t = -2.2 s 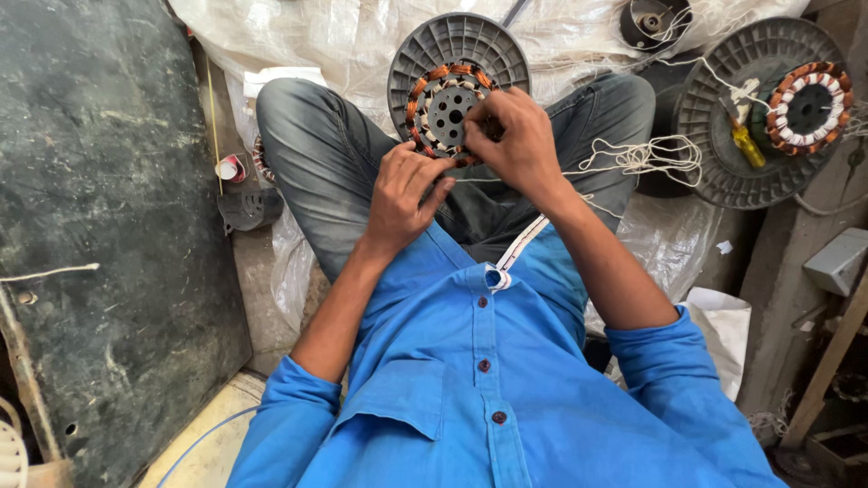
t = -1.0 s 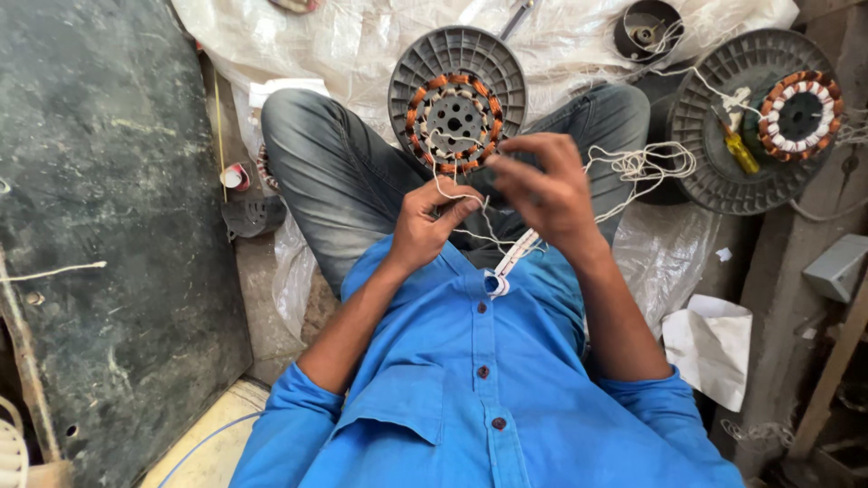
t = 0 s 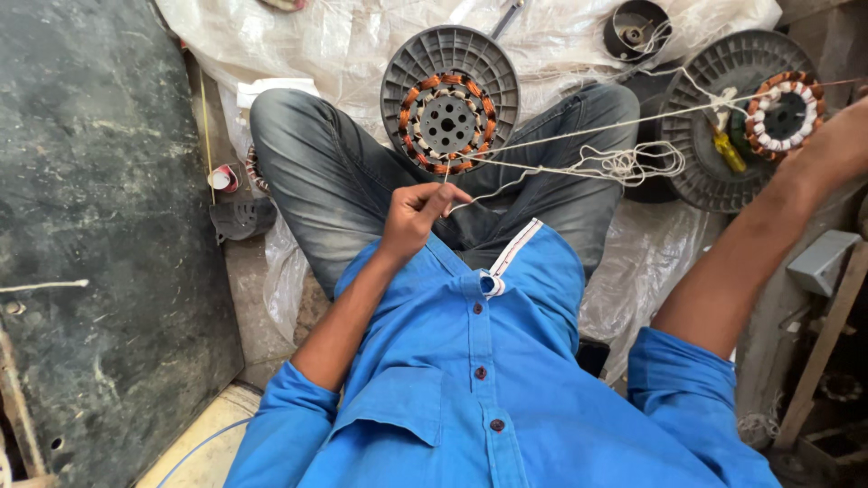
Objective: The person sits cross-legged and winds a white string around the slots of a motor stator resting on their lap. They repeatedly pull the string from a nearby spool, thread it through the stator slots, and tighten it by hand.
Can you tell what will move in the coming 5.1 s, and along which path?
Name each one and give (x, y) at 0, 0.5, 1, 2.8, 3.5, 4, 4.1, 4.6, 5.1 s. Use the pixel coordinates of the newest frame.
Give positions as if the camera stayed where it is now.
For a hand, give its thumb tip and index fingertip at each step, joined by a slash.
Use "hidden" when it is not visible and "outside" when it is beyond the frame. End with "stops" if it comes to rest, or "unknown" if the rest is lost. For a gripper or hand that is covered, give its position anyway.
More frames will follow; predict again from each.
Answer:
long white string: (610, 163) (623, 156) (623, 160) (612, 161) (612, 160) (616, 162) (655, 151) (661, 141) (665, 138)
left hand: (450, 188)/(467, 200) (484, 182)/(489, 176) (471, 187)/(474, 179) (441, 192)/(445, 210) (433, 188)/(445, 206) stops
right hand: outside (739, 61)/(791, 22) (493, 183)/(501, 177) unknown

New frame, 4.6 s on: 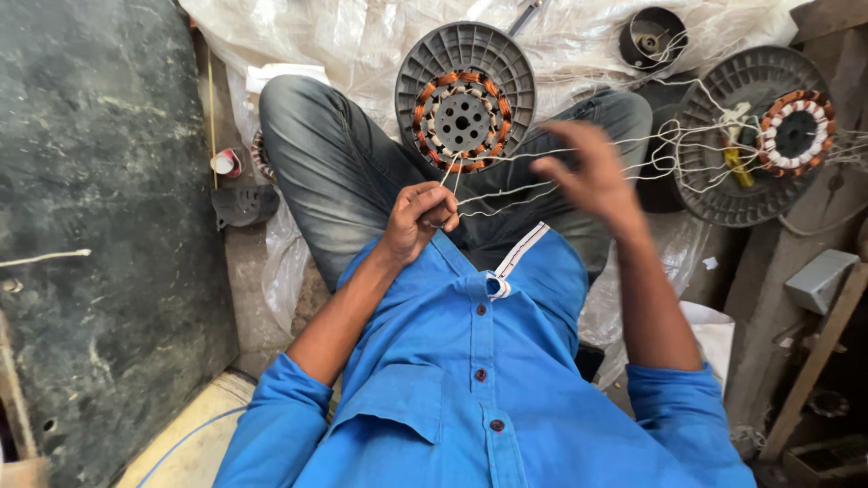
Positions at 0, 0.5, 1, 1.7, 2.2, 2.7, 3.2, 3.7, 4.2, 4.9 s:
long white string: (665, 155) (668, 151) (672, 156) (677, 153) (691, 178) (665, 153) (686, 163) (674, 163) stops
left hand: (437, 192)/(450, 212) (437, 193)/(450, 210) (422, 187)/(438, 209) (426, 188)/(435, 213) (440, 196)/(451, 220) (430, 185)/(445, 208) (427, 184)/(442, 209) (433, 172)/(434, 202) (459, 137)/(453, 165) (446, 159)/(443, 140)
right hand: (544, 165)/(556, 132) (755, 105)/(751, 95) (529, 223)/(525, 215) (534, 184)/(532, 181) (530, 190)/(545, 161) (721, 110)/(726, 108) (599, 146)/(592, 147) (492, 186)/(488, 166) (464, 170)/(464, 159) (460, 160)/(463, 150)

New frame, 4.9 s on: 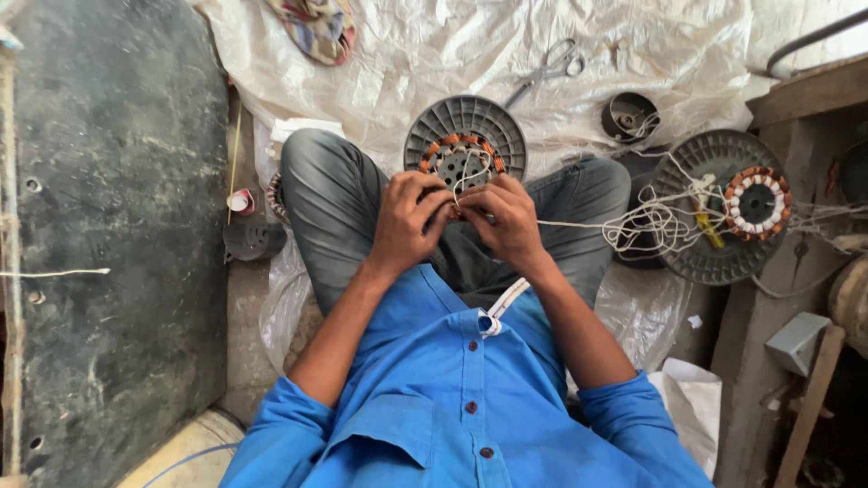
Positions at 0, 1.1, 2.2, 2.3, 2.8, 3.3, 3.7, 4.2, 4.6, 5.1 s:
long white string: (650, 224) (649, 226) (662, 224) (662, 222) (663, 227) (663, 221) (663, 222) (656, 218) (492, 190) (460, 219)
left hand: (450, 210)/(449, 193) (462, 223)/(460, 196) (457, 223)/(460, 196) (456, 222)/(460, 196) (445, 223)/(454, 201) (456, 268)/(452, 257) (450, 283)/(461, 260) (371, 236)/(360, 210) (257, 156)/(264, 160) (409, 214)/(417, 207)
right hand: (462, 212)/(466, 203) (499, 207)/(515, 192) (471, 247)/(463, 237) (460, 250)/(452, 238) (443, 261)/(435, 251) (566, 225)/(564, 220) (472, 272)/(473, 260) (497, 251)/(499, 240) (550, 204)/(554, 197) (484, 230)/(488, 222)

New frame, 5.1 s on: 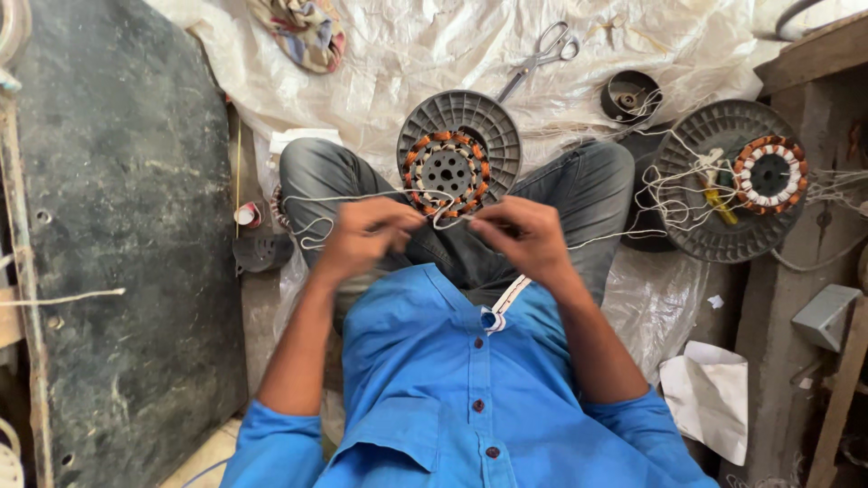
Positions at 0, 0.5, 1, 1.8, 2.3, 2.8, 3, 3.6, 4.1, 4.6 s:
long white string: (454, 217) (464, 224) (456, 217) (452, 225) (313, 212) (356, 195) (315, 201) (313, 200) (317, 202) (337, 196)
left hand: (402, 216)/(411, 208) (429, 234)/(441, 220) (408, 214)/(383, 181) (417, 229)/(423, 225) (451, 261)/(450, 218) (368, 195)/(347, 163) (444, 253)/(449, 228) (452, 258)/(458, 225) (462, 266)/(458, 226) (340, 185)/(329, 172)
right hand: (480, 226)/(483, 218) (483, 234)/(487, 223) (477, 231)/(478, 223) (474, 234)/(478, 223) (465, 245)/(468, 235) (495, 231)/(497, 222) (466, 247)/(467, 236) (467, 250)/(469, 240) (479, 248)/(481, 239) (511, 225)/(514, 216)

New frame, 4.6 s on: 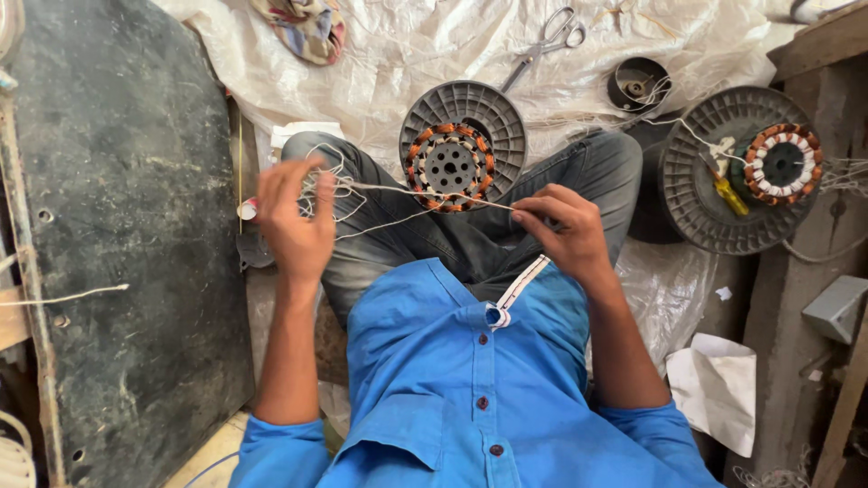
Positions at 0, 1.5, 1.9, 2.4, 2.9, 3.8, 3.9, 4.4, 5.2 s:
long white string: (336, 190) (318, 198) (318, 195) (317, 193) (315, 193) (317, 193) stops
left hand: (338, 179)/(327, 165) (451, 254)/(449, 241) (448, 245)/(446, 238) (438, 218)/(431, 206) (436, 223)/(429, 218) (444, 215)/(442, 203) (445, 215)/(443, 205) (462, 241)/(464, 240) (417, 219)/(429, 225)
right hand: (514, 219)/(517, 209) (471, 249)/(470, 238) (469, 243)/(471, 230) (472, 201)/(473, 197) (465, 186)/(466, 181) (451, 185)/(457, 175) (454, 187)/(459, 173) (436, 327)/(421, 308) (699, 125)/(718, 115)

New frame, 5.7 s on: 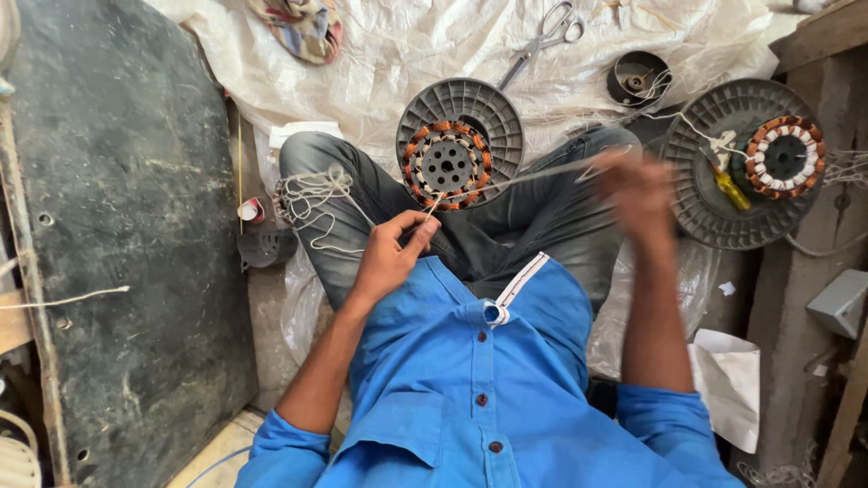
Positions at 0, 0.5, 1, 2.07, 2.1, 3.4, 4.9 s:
long white string: (323, 192) (445, 205) (471, 197) (541, 171) (542, 173) (635, 168) (631, 171)
left hand: (436, 226)/(438, 225) (445, 227)/(444, 223) (439, 230)/(435, 225) (428, 229)/(425, 223) stops
right hand: (646, 161)/(608, 168) (503, 223)/(504, 213) (519, 210)/(530, 179) (704, 124)/(707, 118) (682, 132)/(694, 118) (714, 127)/(720, 118) (687, 124)/(686, 120)

